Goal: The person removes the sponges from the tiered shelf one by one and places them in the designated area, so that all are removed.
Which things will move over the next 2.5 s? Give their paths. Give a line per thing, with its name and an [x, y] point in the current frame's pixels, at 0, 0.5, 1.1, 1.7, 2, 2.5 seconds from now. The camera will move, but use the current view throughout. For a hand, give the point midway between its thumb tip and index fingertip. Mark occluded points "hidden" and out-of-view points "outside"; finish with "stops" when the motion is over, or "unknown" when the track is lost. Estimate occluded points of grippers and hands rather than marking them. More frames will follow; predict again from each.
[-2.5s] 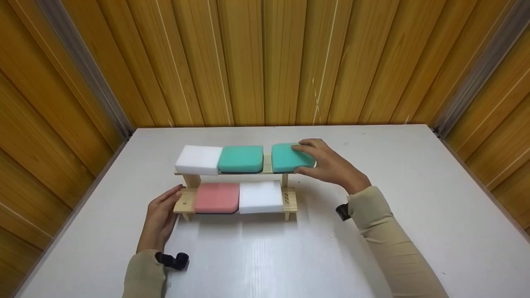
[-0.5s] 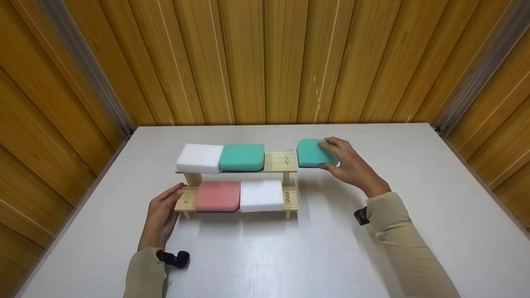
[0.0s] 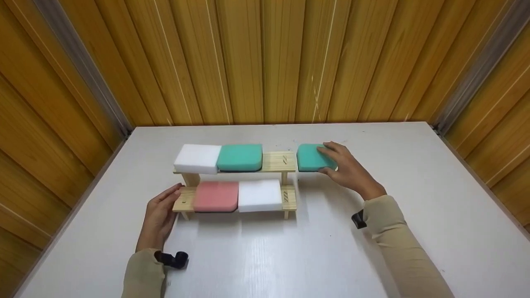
green sponge: [316, 158] [316, 163] [315, 170] [315, 175] stops

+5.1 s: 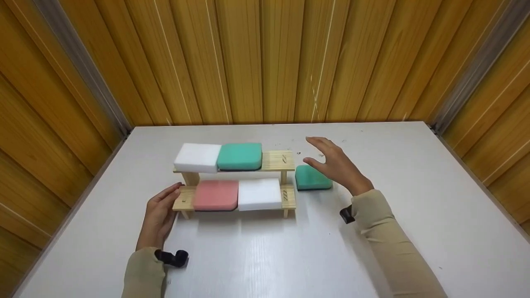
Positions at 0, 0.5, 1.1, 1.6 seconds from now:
right hand: [309, 152] [297, 150] [283, 152] [269, 154]

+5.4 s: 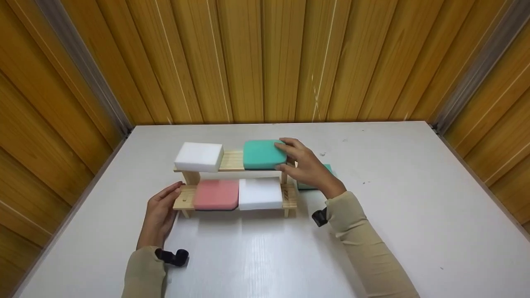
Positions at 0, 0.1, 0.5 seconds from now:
green sponge: [265, 154] [267, 154] [276, 154]

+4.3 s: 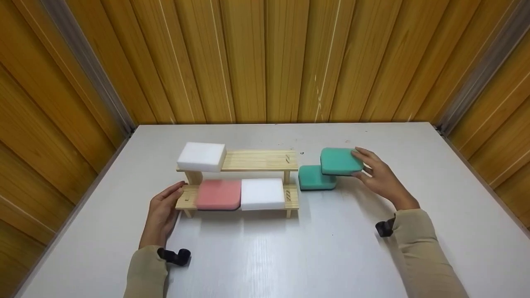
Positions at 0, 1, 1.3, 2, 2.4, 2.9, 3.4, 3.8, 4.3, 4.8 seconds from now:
green sponge: [342, 161] [351, 164] [354, 165] [357, 169] [357, 171] [356, 173] [355, 175] stops
right hand: [357, 165] [366, 168] [368, 169] [373, 171] [372, 173] [371, 174] [369, 178] [369, 178] [368, 177] [365, 172]

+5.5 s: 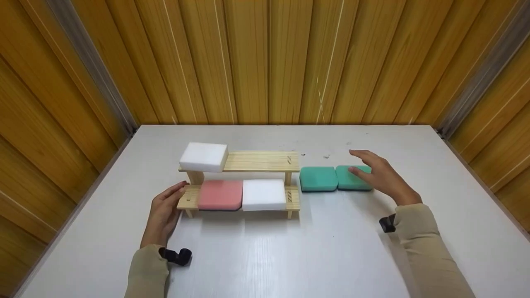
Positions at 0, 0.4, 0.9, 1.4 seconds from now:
right hand: [353, 163] [344, 157] [330, 153] [314, 152]

